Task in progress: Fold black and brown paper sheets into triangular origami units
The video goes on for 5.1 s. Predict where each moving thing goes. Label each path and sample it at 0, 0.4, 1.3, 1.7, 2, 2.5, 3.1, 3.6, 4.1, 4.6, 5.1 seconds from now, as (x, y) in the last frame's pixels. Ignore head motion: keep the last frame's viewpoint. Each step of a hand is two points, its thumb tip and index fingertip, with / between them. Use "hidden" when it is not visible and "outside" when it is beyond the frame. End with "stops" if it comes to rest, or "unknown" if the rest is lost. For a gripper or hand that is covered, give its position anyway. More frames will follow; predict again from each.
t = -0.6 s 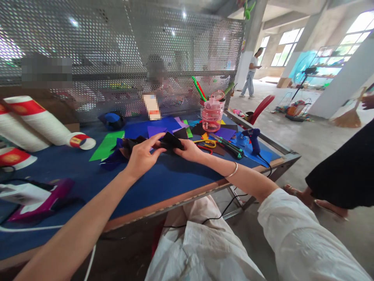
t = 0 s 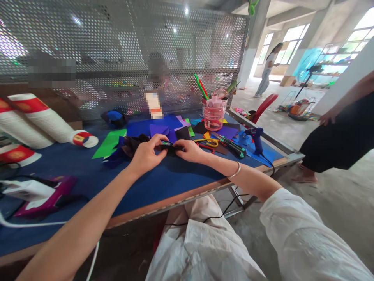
left hand: (167, 150)/(168, 142) (171, 153)/(171, 155) (168, 147)/(166, 143) (171, 150)/(167, 148) (170, 151)/(168, 147) (170, 153)/(169, 149) (173, 152)/(172, 147) (169, 155)/(173, 146) (166, 151)/(172, 149) (166, 147)/(170, 149) (167, 145)/(164, 157)
right hand: (177, 152)/(172, 151) (176, 149)/(172, 147) (172, 152)/(170, 146) (168, 154)/(167, 155) (169, 152)/(168, 153) (169, 153)/(166, 154) (170, 149)/(171, 139) (169, 151)/(177, 151) (170, 150)/(174, 150) (173, 150)/(174, 151) (173, 149)/(174, 149)

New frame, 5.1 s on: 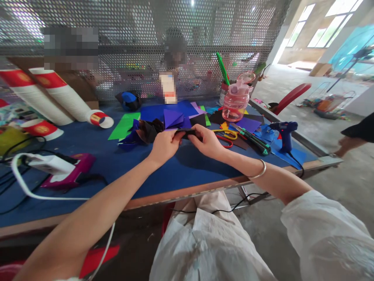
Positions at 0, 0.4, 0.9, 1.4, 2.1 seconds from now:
left hand: (183, 133)/(179, 144) (182, 133)/(182, 142) (184, 131)/(181, 141) (182, 139)/(186, 141) (181, 132)/(180, 142)
right hand: (189, 137)/(190, 137) (190, 136)/(191, 136) (190, 134)/(192, 134) (186, 143)/(189, 145) (188, 136)/(195, 144)

